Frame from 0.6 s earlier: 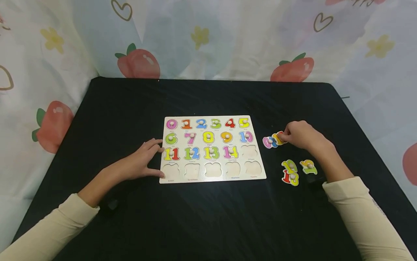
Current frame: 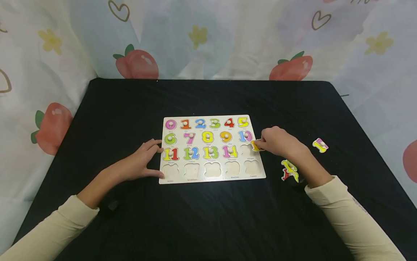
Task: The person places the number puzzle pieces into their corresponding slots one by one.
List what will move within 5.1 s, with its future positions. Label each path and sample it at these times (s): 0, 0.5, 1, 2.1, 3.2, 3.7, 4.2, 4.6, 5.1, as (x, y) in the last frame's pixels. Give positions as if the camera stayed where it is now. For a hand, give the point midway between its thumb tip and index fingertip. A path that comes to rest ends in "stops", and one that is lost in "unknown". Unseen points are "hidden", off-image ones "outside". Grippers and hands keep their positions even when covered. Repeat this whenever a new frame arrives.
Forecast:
yellow and red number 15 piece: (257, 146) (248, 150) stops
green and orange number 16 piece: (309, 165) (309, 165) (309, 165) (309, 165) (309, 165) (307, 165) (301, 157) (273, 154) (229, 161)
right hand: (266, 147) (257, 149) (256, 152) (260, 150) unknown

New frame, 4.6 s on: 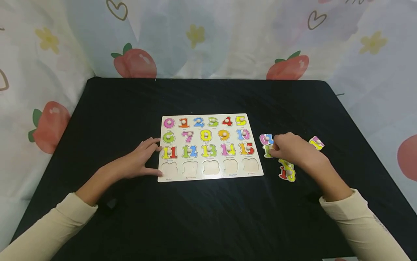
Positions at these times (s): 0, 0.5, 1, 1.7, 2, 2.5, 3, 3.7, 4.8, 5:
green and orange number 16 piece: (270, 152) (227, 159) (197, 165) (169, 169) stops
right hand: (279, 153) (235, 160) (207, 165) (178, 169) (175, 170) (195, 162) (245, 143) (295, 155) (309, 149) (318, 154)

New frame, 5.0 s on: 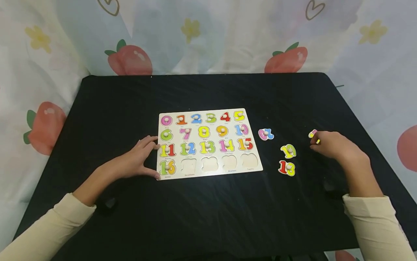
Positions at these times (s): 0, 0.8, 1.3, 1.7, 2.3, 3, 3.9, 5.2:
yellow and pink number 17 piece: (315, 136) (315, 136) (312, 138) (296, 137) (261, 143) (221, 159) (188, 170) (186, 169)
right hand: (317, 148) (325, 135) (320, 136) (304, 135) (270, 143) (232, 158) (197, 169) (195, 169)

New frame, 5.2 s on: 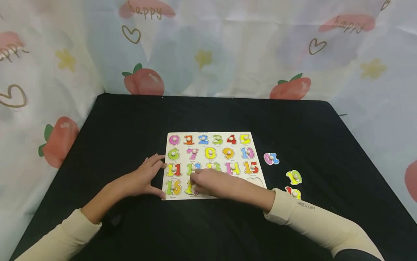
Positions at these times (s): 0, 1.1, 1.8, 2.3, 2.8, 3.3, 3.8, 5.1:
red and yellow number 18 piece: (293, 194) (293, 194) (293, 194) (293, 194) (293, 194) (293, 194) (293, 197) (236, 186)
right hand: (200, 188) (203, 190) (234, 182) (281, 170) (302, 176) (303, 180) (300, 196) (245, 186)

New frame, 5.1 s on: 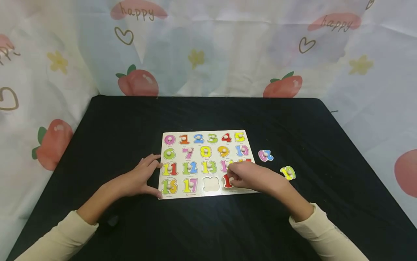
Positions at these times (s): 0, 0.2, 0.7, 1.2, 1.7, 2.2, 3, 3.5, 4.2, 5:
red and yellow number 18 piece: (231, 181) (221, 182) (213, 183) stops
yellow and green number 19 piece: (288, 173) (288, 173) (288, 173) (288, 173) (288, 173) (283, 172) (276, 171) (242, 179) (231, 181) (230, 182)
right hand: (240, 182) (230, 183) (221, 184) (216, 186) (231, 176) (282, 167) (283, 169) (249, 180) (237, 183) (270, 155)

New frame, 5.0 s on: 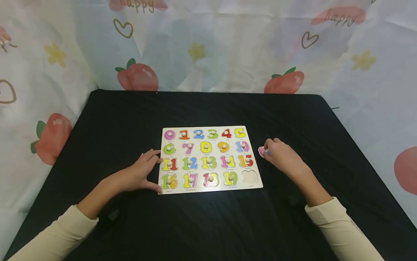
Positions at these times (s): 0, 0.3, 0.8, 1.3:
blue and pink number 20 piece: (265, 152) (265, 152) (262, 154) (254, 169)
right hand: (270, 152) (272, 151) (267, 156) (259, 168)

